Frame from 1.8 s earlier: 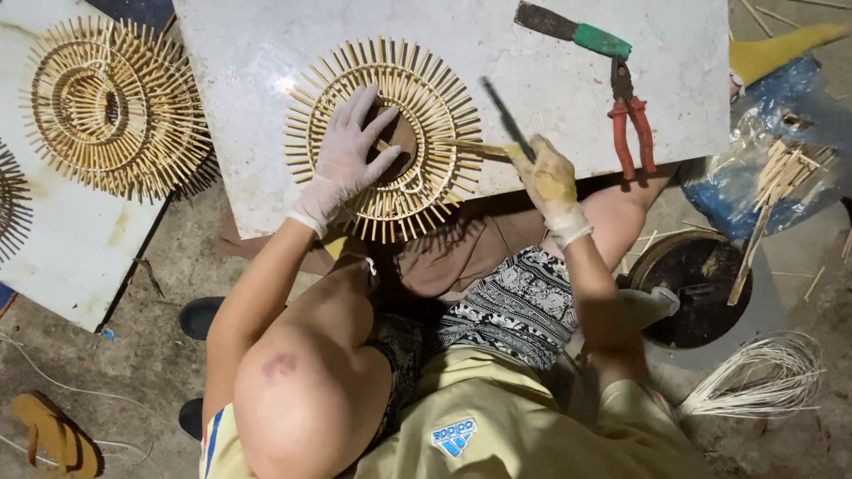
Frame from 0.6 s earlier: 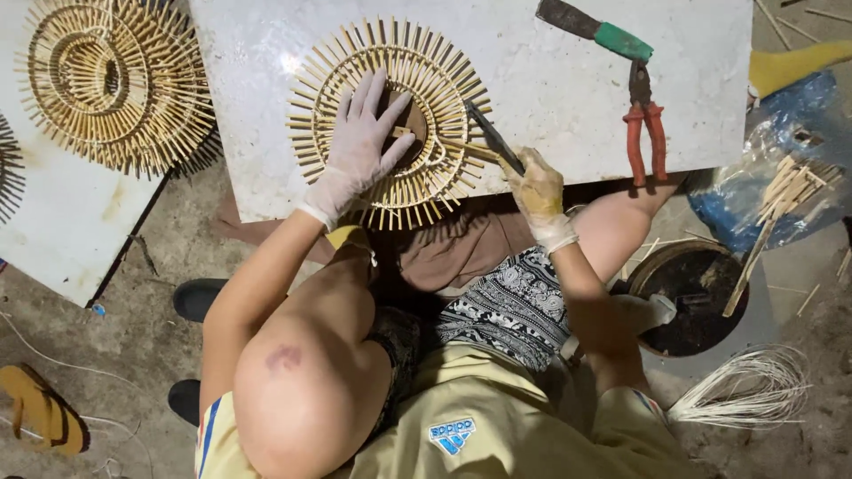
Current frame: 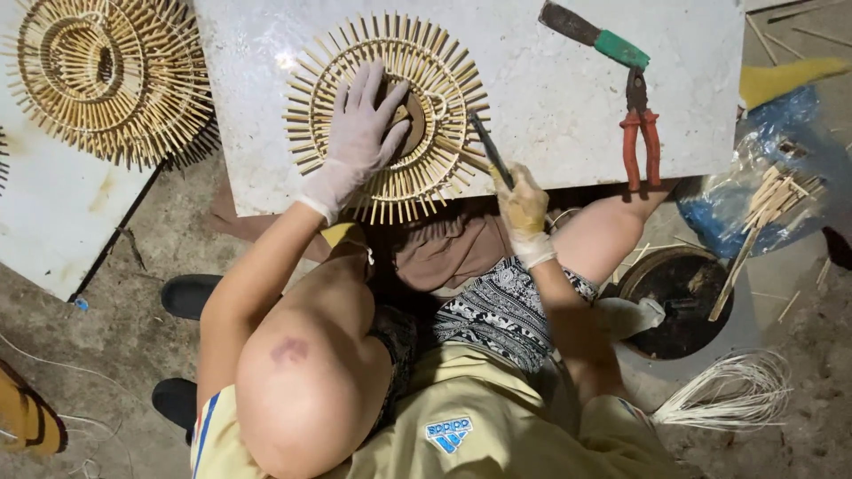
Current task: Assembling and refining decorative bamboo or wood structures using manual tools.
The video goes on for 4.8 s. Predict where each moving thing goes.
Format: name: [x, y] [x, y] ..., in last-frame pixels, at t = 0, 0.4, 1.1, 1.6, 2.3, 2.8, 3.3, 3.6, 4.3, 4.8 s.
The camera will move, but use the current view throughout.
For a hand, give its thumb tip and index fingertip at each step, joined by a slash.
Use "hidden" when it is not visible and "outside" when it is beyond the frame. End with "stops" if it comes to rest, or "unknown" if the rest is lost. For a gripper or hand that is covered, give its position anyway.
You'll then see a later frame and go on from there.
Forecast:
round woven bamboo spoke ring: [389, 118] [387, 117] [386, 116] [383, 117] [375, 112] [384, 115] [374, 116] [374, 115] [377, 121] [372, 124]
flat dark metal file: [495, 157] [492, 150] [490, 157] [490, 168] [495, 168] [484, 166] [489, 174] [499, 179] [474, 163] [492, 179]
flat notched bamboo strip: [473, 160] [469, 154] [472, 161] [469, 169] [469, 168] [470, 171] [472, 202] [482, 204] [462, 173] [473, 186]
brown wooden disc with peg: [401, 121] [401, 119] [397, 117] [394, 116] [381, 112] [394, 112] [392, 120] stops
left hand: [405, 124]/[403, 79] [406, 121]/[404, 78] [408, 120]/[397, 66] [406, 129]/[385, 71] [394, 133]/[358, 78] [401, 122]/[390, 76] [417, 162]/[406, 88] [424, 151]/[401, 85] [397, 116]/[387, 67] [403, 131]/[379, 74]
right hand: [496, 168]/[507, 163] [495, 168]/[503, 162] [493, 176]/[501, 167] [491, 182]/[497, 177] [495, 183]/[501, 180] [489, 188]/[489, 178] [521, 204]/[504, 204] [520, 205]/[524, 199] [477, 184]/[488, 177] [496, 194]/[504, 184]

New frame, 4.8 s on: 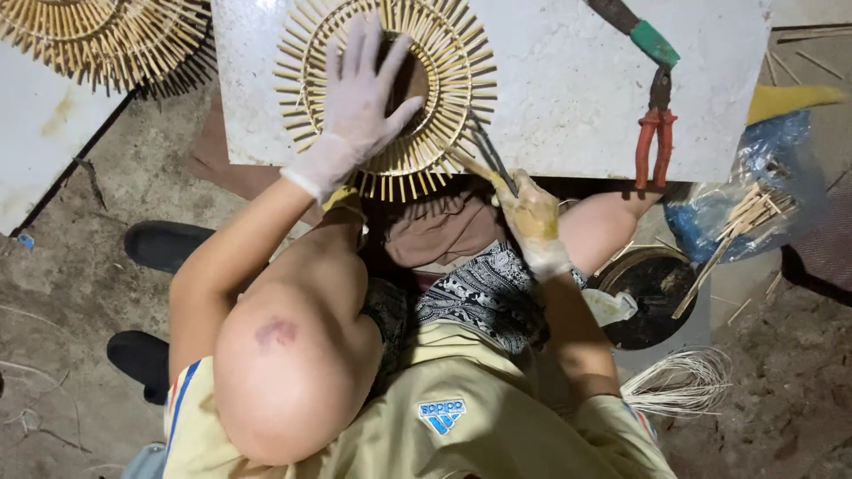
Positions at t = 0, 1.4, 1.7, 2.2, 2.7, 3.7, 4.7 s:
round woven bamboo spoke ring: [386, 88] [394, 87] [391, 83] [389, 86] [391, 87] [399, 87] [443, 48]
flat dark metal file: [498, 164] [503, 152] [488, 144] [508, 193] [481, 194] [622, 97] hidden
flat notched bamboo strip: [478, 169] [478, 152] [473, 148] [485, 169] [485, 163] [594, 92] hidden
left hand: [417, 100]/[402, 33] [412, 102]/[400, 42] [410, 99]/[398, 38] [422, 116]/[405, 42] [417, 107]/[411, 48] [399, 145]/[390, 127] [352, 30]/[390, 4]
right hand: [501, 179]/[509, 170] [498, 172]/[511, 171] [491, 168]/[501, 160] [514, 174]/[486, 194] [484, 176]/[467, 193] [590, 121]/[595, 126] [603, 69]/[561, 57]

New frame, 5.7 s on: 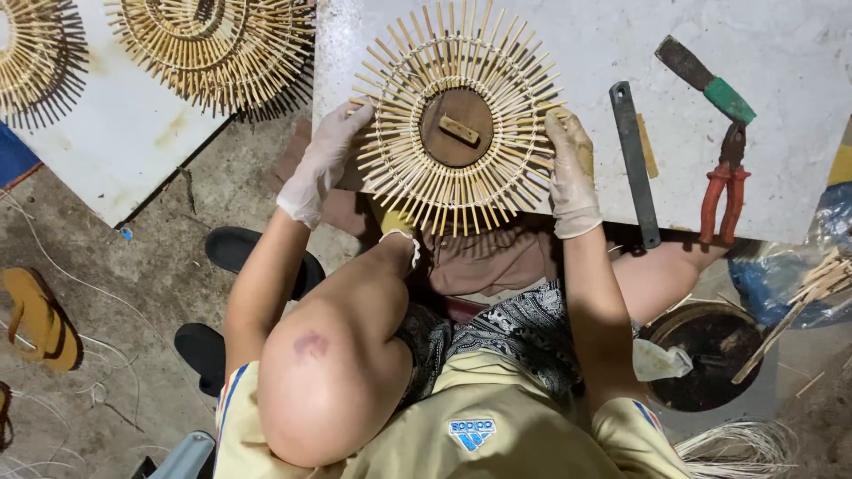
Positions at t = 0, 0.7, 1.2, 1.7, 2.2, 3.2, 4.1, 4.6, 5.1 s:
round woven bamboo spoke ring: [457, 124] [456, 121] [456, 123] [453, 119] [445, 132] [458, 127] [480, 138] [484, 130] [484, 118]
brown wooden disc with peg: [457, 128] [457, 128] [457, 128] [456, 124] [453, 133] [456, 130] [478, 141] [486, 129] [485, 119]
left hand: [367, 107]/[376, 108] [369, 104]/[374, 109] [462, 165]/[451, 88] [462, 169]/[453, 93] [458, 173]/[448, 90] [464, 175]/[440, 91] [468, 189]/[453, 108] [494, 160]/[476, 91] [483, 153]/[481, 94]
right hand: [550, 118]/[546, 112] [548, 111]/[544, 105] [492, 130]/[500, 86] [489, 128]/[496, 87] [511, 111]/[527, 83] [498, 183]/[520, 138] [485, 192]/[521, 135] [474, 193]/[515, 150] [575, 151]/[584, 141]

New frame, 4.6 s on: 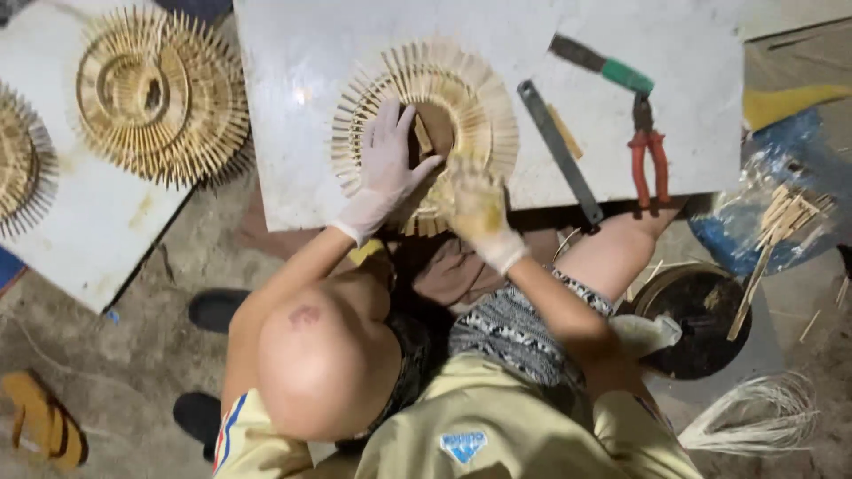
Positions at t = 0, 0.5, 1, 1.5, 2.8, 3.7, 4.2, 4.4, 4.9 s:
round woven bamboo spoke ring: [423, 136] [417, 123] [412, 126] [412, 129] [415, 136] [418, 137] [406, 145] stops
flat dark metal file: [560, 152] [560, 152] [560, 152] [560, 152] [553, 135] [556, 150] [529, 206] [527, 202] [520, 201]
brown wooden disc with peg: [425, 134] [421, 125] [416, 126] [415, 130] [420, 135] [427, 140] [421, 152] stops
left hand: [439, 160]/[407, 103] [428, 156]/[411, 104] [428, 159]/[408, 106] [429, 160]/[407, 107] [414, 144]/[411, 113] [440, 176]/[419, 92] [430, 198]/[414, 111] [426, 199]/[418, 115] [412, 205]/[426, 120]
right hand: [428, 193]/[457, 148] [502, 134]/[507, 124] [484, 131]/[483, 126] [501, 127]/[510, 126] [543, 161]/[564, 149] [557, 176]/[568, 166] [521, 206]/[519, 188] [517, 203]/[519, 184] [513, 199]/[512, 178]

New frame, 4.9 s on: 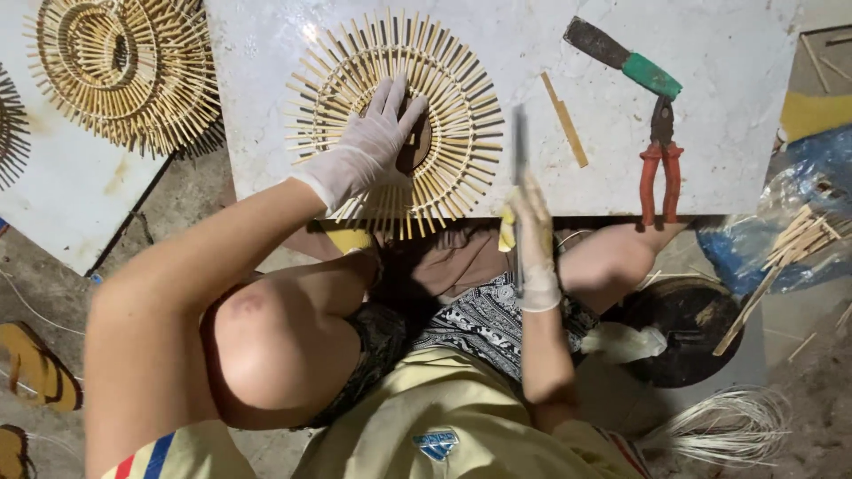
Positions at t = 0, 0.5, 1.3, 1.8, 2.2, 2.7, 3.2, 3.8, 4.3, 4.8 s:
round woven bamboo spoke ring: [394, 124] [392, 125] [393, 106] [393, 110] [399, 116] [392, 104] [398, 106] [393, 109] stops
flat dark metal file: [519, 200] [513, 205] [521, 194] [519, 205] [543, 185] [517, 204] [527, 199] [518, 193] [525, 216] [508, 214]
brown wooden disc with peg: [413, 137] [408, 140] [411, 117] [410, 121] [412, 129] [412, 116] [417, 117] [414, 123] stops
left hand: [404, 190]/[421, 93] [390, 193]/[426, 100] [420, 168]/[408, 66] [417, 171]/[412, 66] [404, 177]/[422, 79] [436, 155]/[419, 62] [435, 152]/[420, 60] [429, 171]/[424, 71] [430, 163]/[410, 73] [427, 160]/[400, 74]
right hand: [513, 192]/[517, 165] [512, 194]/[515, 166] [508, 183]/[507, 154] [512, 194]/[514, 167] [526, 176]/[524, 149] [508, 188]/[507, 167] [513, 185]/[514, 158] [515, 173]/[515, 146] [531, 200]/[528, 178] [519, 185]/[518, 157]

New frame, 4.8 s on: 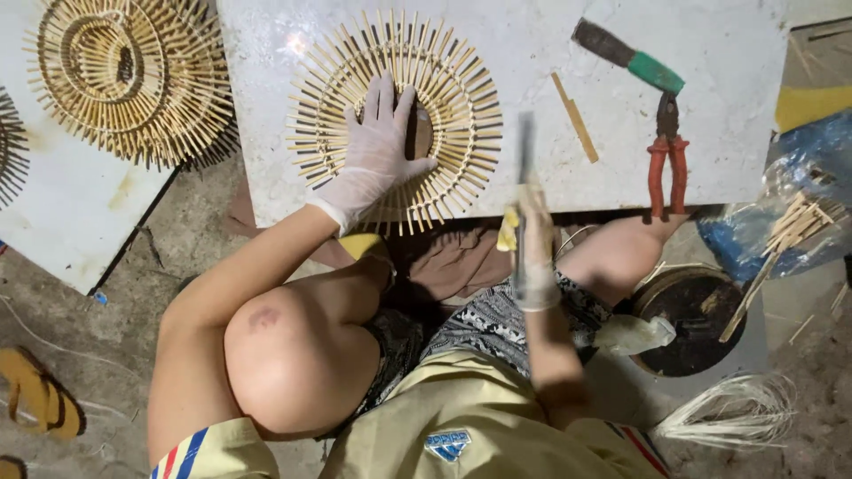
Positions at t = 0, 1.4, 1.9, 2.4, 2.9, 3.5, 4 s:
flat dark metal file: [523, 209] [522, 176] [512, 207] [510, 219] [528, 167] [501, 208] [504, 192]
left hand: [431, 168]/[405, 86] [420, 181]/[421, 96] [426, 163]/[405, 80] [420, 171]/[414, 83] [429, 165]/[430, 113] [426, 174]/[405, 85] [425, 175]/[406, 86]
right hand: [521, 190]/[519, 164] [521, 159]/[514, 144] [513, 192]/[506, 166] [511, 202]/[508, 177] [516, 180]/[534, 143] [502, 198]/[500, 176] [502, 175]/[496, 162]

